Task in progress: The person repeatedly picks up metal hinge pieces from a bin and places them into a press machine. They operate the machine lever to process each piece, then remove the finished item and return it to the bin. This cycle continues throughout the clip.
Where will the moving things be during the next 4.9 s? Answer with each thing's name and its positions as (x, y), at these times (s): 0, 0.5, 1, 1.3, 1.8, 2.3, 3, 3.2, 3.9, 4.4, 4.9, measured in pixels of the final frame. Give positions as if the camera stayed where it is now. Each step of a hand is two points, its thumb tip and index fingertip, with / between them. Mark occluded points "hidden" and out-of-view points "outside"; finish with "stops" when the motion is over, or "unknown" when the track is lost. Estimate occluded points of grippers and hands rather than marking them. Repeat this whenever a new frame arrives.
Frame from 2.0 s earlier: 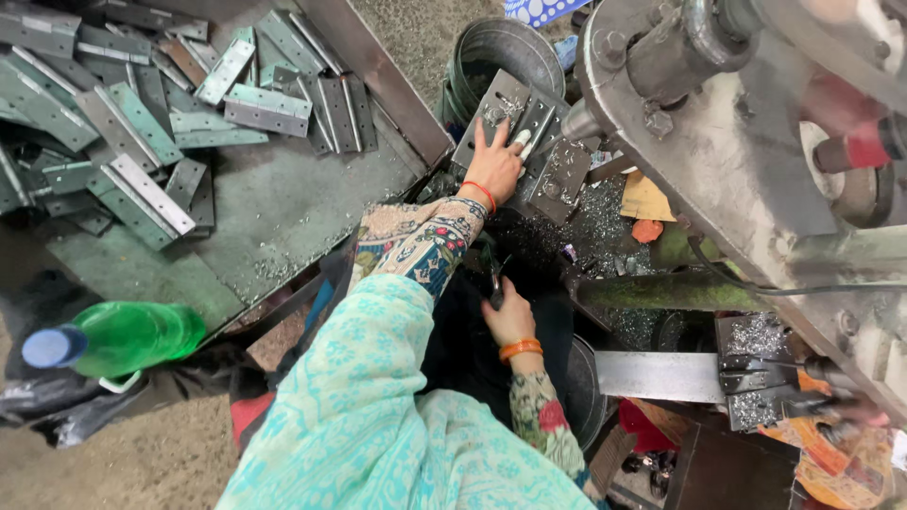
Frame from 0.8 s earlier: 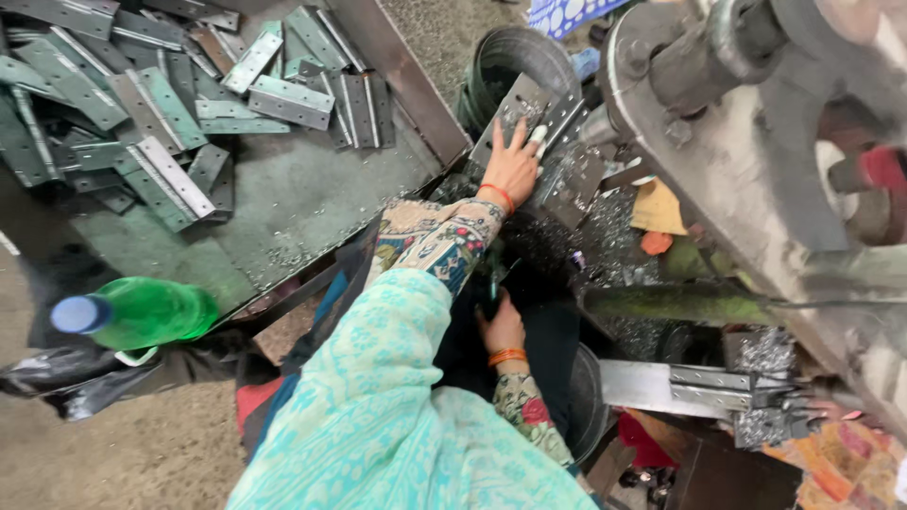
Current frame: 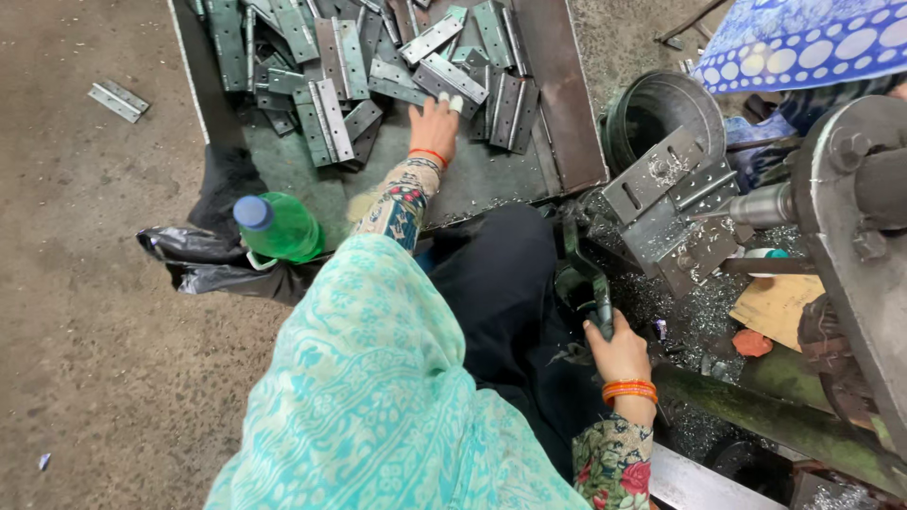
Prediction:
bent metal press lever: (599, 295) (601, 292) (604, 298) (605, 305) (610, 303) (608, 310) (576, 318) (600, 314) (604, 312) (578, 317) (574, 322)
steel hinge with holes: (451, 82) (441, 83) (472, 194) (468, 179) (641, 203) (652, 242) (671, 226) (674, 220) (689, 208) (696, 201) (709, 201)
left hand: (448, 130)/(452, 115) (462, 104)/(464, 99) (466, 203)/(465, 174) (455, 188)/(465, 150) (641, 195)/(664, 145) (616, 281)/(622, 244) (630, 246)/(632, 236) (635, 241)/(632, 232) (651, 232)/(647, 227) (654, 239)/(650, 225) (669, 226)/(678, 204)
right hand: (588, 322)/(612, 309) (586, 323)/(613, 307) (586, 327)/(610, 311) (584, 330)/(608, 315) (585, 327)/(611, 313) (583, 329)/(614, 314) (550, 337)/(583, 325) (582, 329)/(606, 318) (586, 328)/(610, 316) (551, 338)/(578, 327) (548, 339)/(582, 327)

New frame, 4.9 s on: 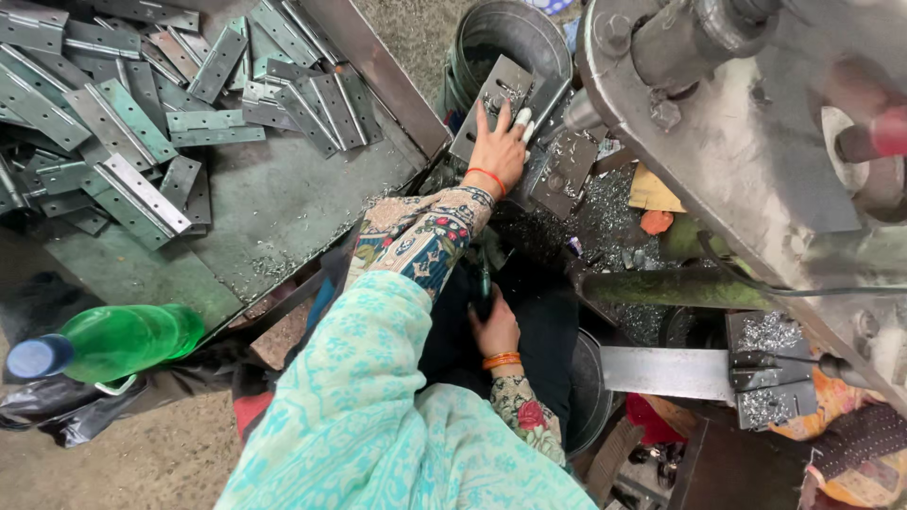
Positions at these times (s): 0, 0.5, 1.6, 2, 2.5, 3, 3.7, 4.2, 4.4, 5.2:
bent metal press lever: (483, 278) (493, 263) (501, 270) (501, 270) (492, 266) (497, 259) (491, 265) (485, 270) (493, 264) (487, 254)
steel hinge with holes: (546, 113) (524, 130) (549, 183) (520, 171) (521, 156) (521, 147) (528, 133) (530, 127) (533, 118) (537, 99)
left hand: (525, 152)/(524, 127) (500, 170)/(497, 162) (530, 165)/(532, 154) (508, 199)/(502, 172) (493, 197)/(499, 176) (500, 176)/(496, 172) (505, 170)/(505, 164) (512, 171)/(510, 155) (510, 165)/(509, 148) (378, 129)/(359, 106)
right hand: (469, 304)/(495, 278) (485, 287)/(504, 266) (561, 202)/(574, 196) (508, 222)/(514, 192) (469, 302)/(497, 264) (490, 284)/(510, 255) (484, 290)/(503, 264) (475, 298)/(497, 270) (488, 288)/(508, 263) (486, 284)/(505, 259)

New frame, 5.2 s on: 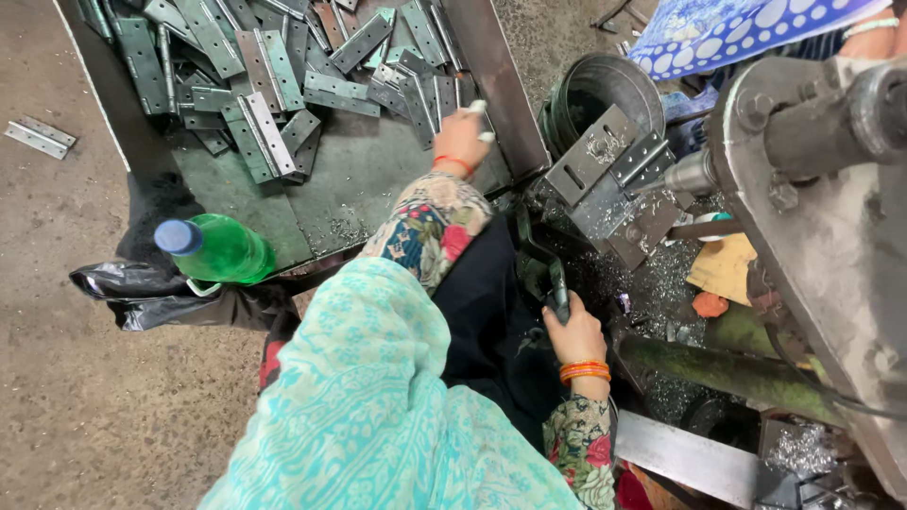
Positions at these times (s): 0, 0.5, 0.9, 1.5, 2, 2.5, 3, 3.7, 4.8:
bent metal press lever: (557, 280) (559, 276) (559, 279) (567, 287) (553, 291) (563, 285) (539, 298) (555, 298) (548, 303)
steel hinge with holes: (453, 99) (453, 99) (492, 139) (603, 206) (613, 198) (620, 185) (621, 176) (638, 171) (637, 175)
left hand: (489, 136)/(479, 111) (429, 124)/(397, 104) (476, 149)/(463, 103) (574, 244)/(579, 220) (575, 218)/(580, 211) (589, 211)/(587, 202) (596, 207)/(598, 194) (606, 197)/(610, 187) (602, 204)/(601, 197)
right hand: (547, 308)/(570, 291) (544, 304)/(568, 287) (546, 307)/(569, 288) (547, 310)/(573, 288) (527, 318)/(557, 296) (546, 306)/(565, 295) (518, 319)/(545, 303) (536, 313)/(561, 296) (532, 314)/(559, 298)

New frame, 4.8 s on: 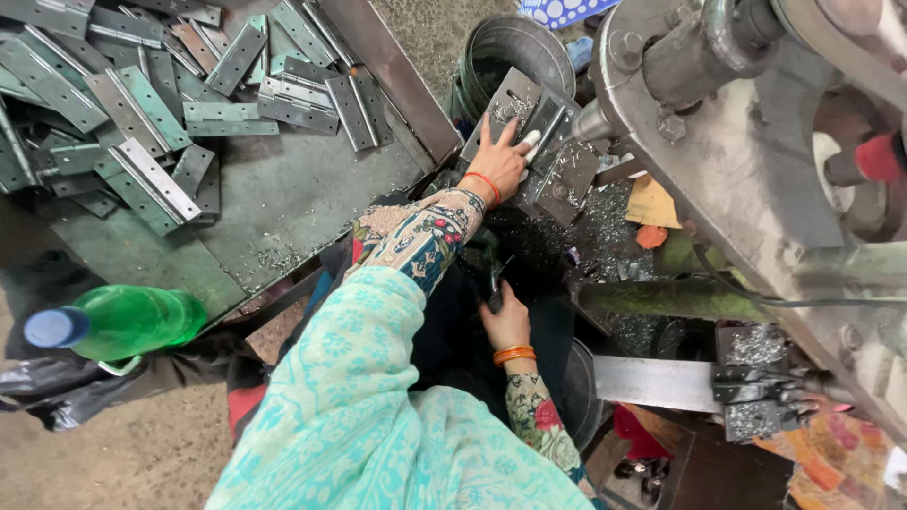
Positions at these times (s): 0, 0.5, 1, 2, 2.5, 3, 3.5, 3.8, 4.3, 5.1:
left hand: (521, 170)/(518, 163) (522, 173)/(520, 165) (516, 172)/(520, 165) (517, 173)/(522, 164) (517, 174)/(518, 166) (510, 179)/(519, 162) (517, 181)/(525, 162) (519, 174)/(520, 157) (527, 155)/(524, 144) (525, 162)/(521, 149)

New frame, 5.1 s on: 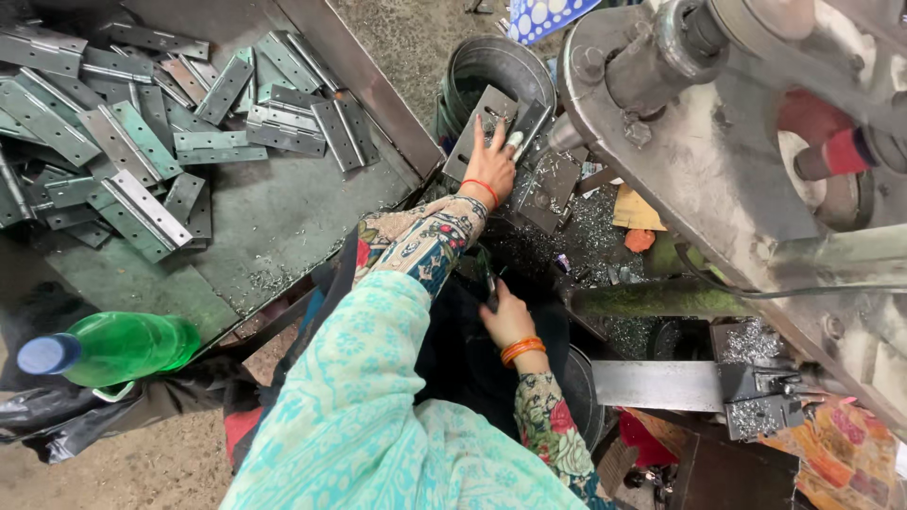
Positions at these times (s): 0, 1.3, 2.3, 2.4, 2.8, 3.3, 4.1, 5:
steel hinge with holes: (530, 135) (513, 178) (552, 199) (537, 196) (509, 179) (516, 174) (521, 158) (526, 143)
left hand: (509, 174)/(505, 161) (487, 216)/(481, 205) (517, 176)/(517, 162) (495, 173)/(490, 149) (497, 226)/(490, 203) (493, 209)/(493, 200) (500, 190)/(497, 185) (502, 181)/(500, 175)
right hand: (482, 306)/(498, 277) (483, 297)/(502, 271) (573, 218)/(583, 212) (561, 224)/(573, 212) (500, 238)/(517, 203) (461, 311)/(502, 272) (483, 293)/(523, 263) (469, 309)/(494, 285)

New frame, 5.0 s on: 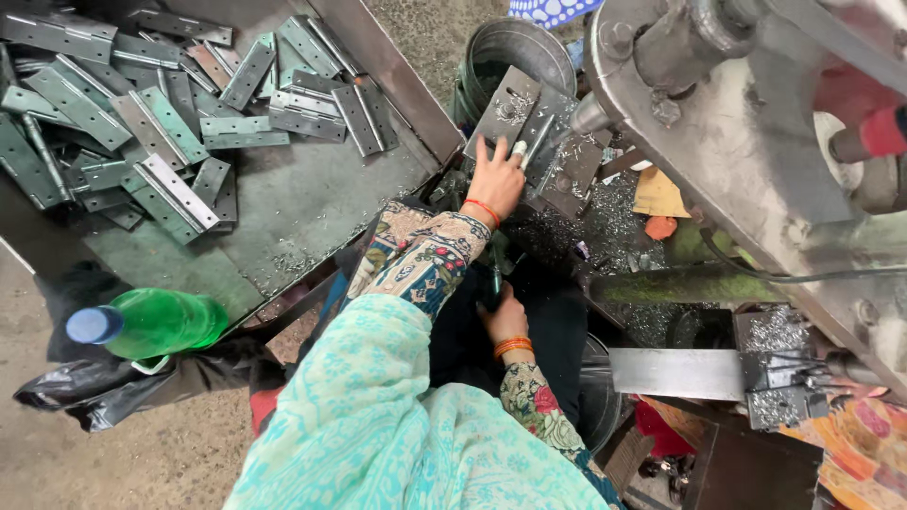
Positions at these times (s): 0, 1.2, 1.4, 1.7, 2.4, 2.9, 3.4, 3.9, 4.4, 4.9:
bent metal press lever: (496, 279) (490, 291) (492, 287) (504, 275) (497, 264) stops
steel hinge with holes: (364, 119) (364, 119) (364, 119) (364, 119) (364, 119) (356, 130) (347, 186) (354, 188) (335, 206) (332, 202)
left hand: (512, 179)/(510, 172) (519, 183)/(518, 176) (520, 190)/(515, 176) (520, 177)/(519, 159) (409, 130)/(394, 112) (373, 156)/(346, 139) (316, 220)/(300, 194) (351, 196)/(335, 174) (322, 232)/(318, 211) (319, 212)/(306, 196)
right hand: (477, 307)/(503, 283) (475, 314)/(499, 292) (480, 308)/(504, 284) (498, 295)/(516, 271) stops

